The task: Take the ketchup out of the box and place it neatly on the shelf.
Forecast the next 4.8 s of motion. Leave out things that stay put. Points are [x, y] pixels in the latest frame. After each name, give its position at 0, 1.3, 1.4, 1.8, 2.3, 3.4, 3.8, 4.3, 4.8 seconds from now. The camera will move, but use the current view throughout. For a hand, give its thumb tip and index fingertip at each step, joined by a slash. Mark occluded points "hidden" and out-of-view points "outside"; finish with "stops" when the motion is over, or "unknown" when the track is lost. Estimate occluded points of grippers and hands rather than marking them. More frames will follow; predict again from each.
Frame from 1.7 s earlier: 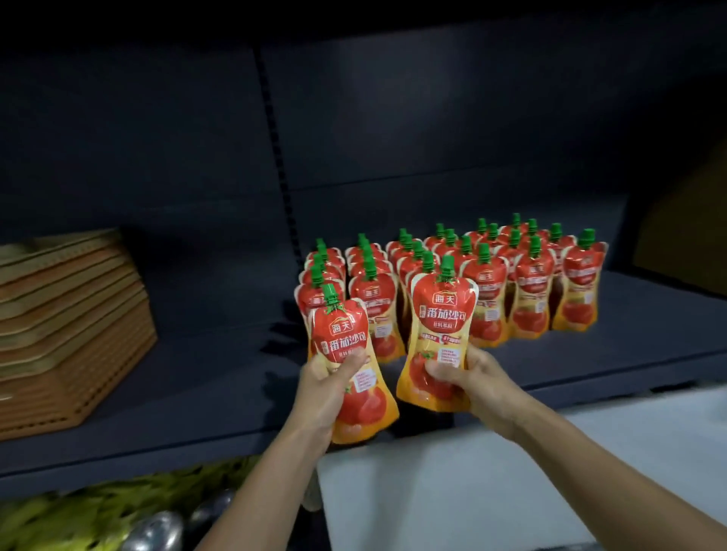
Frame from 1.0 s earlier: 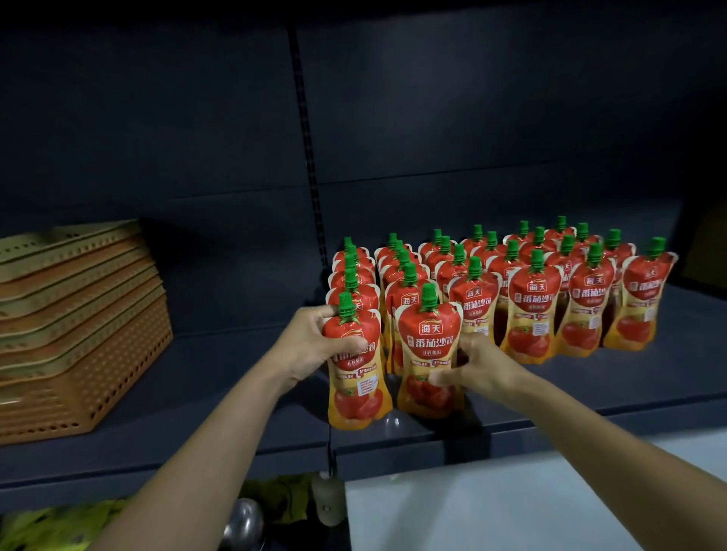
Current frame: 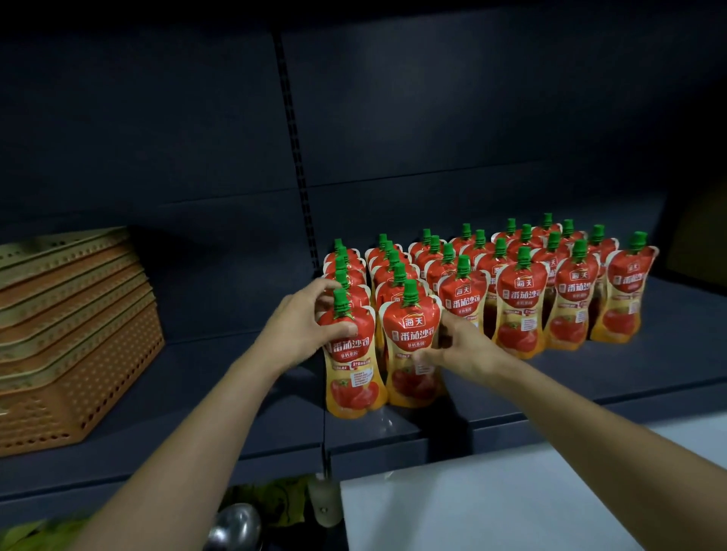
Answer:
red ketchup pouch with green cap: [412, 348] hidden hidden hidden hidden hidden hidden hidden [428, 351]

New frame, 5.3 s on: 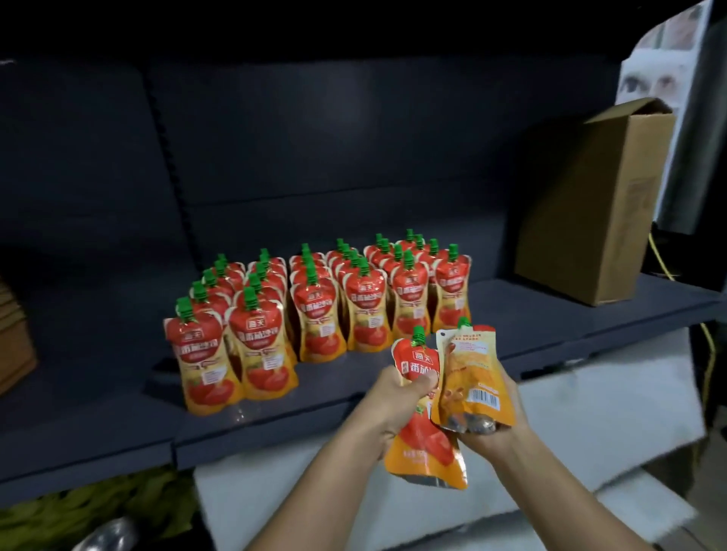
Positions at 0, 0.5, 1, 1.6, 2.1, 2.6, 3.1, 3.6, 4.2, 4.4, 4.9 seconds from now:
red ketchup pouch with green cap: [423, 411] [360, 349] [334, 340] [326, 341] [322, 341] [324, 339] [311, 340] stops
red ketchup pouch with green cap: [471, 378] [428, 335] [399, 304] [386, 320] [371, 323] stops
left hand: [436, 374]/[434, 379] [361, 317]/[358, 312] [344, 316]/[335, 300] [332, 306]/[333, 289] [325, 305]/[331, 288] [330, 306]/[330, 272] [456, 375]/[443, 337] outside outside outside outside
right hand: [469, 348]/[448, 362] [443, 306]/[416, 315] [394, 292]/[400, 289] [384, 313]/[383, 304] [370, 317]/[368, 306] [370, 323]/[380, 305] [474, 392]/[482, 362] outside outside outside outside

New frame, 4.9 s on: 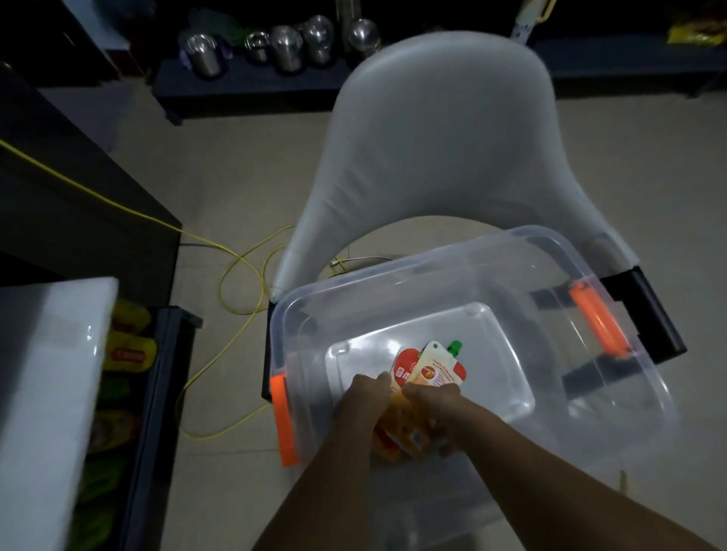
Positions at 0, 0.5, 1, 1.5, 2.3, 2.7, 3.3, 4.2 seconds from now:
red ketchup pouch with green cap: [395, 400] [416, 403] outside hidden hidden hidden hidden hidden
red ketchup pouch with green cap: [423, 398] [441, 398] outside hidden hidden hidden hidden hidden
left hand: [385, 372]/[378, 390] [447, 344]/[433, 385] outside/[439, 537] unknown
right hand: [403, 385]/[441, 393] [431, 367]/[418, 385] outside unknown

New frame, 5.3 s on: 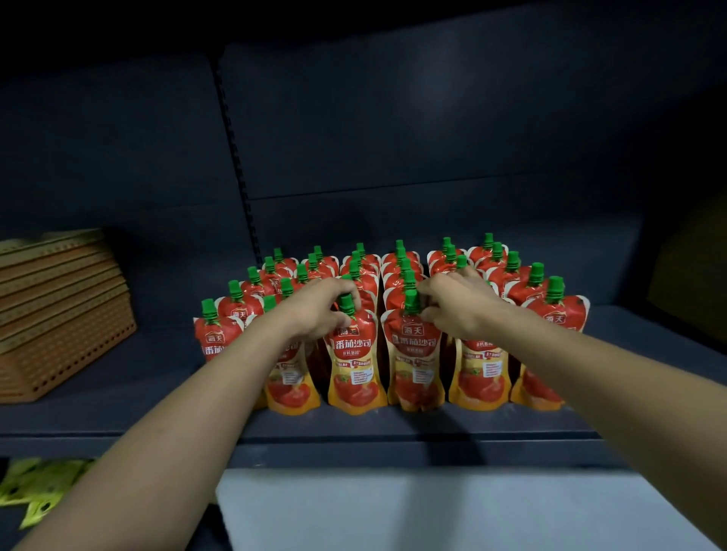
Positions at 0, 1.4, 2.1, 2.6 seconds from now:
red ketchup pouch with green cap: [218, 344] [214, 362] stops
red ketchup pouch with green cap: [286, 366] [269, 363] stops
red ketchup pouch with green cap: [354, 359] [328, 361] stops
red ketchup pouch with green cap: [413, 357] [385, 359] stops
left hand: [352, 319]/[361, 309] [213, 332]/[221, 318] [218, 305]/[209, 265] [285, 323]/[293, 307]
right hand: [422, 306]/[421, 306] [282, 313]/[288, 321] [291, 301]/[292, 279] [334, 323]/[329, 314]

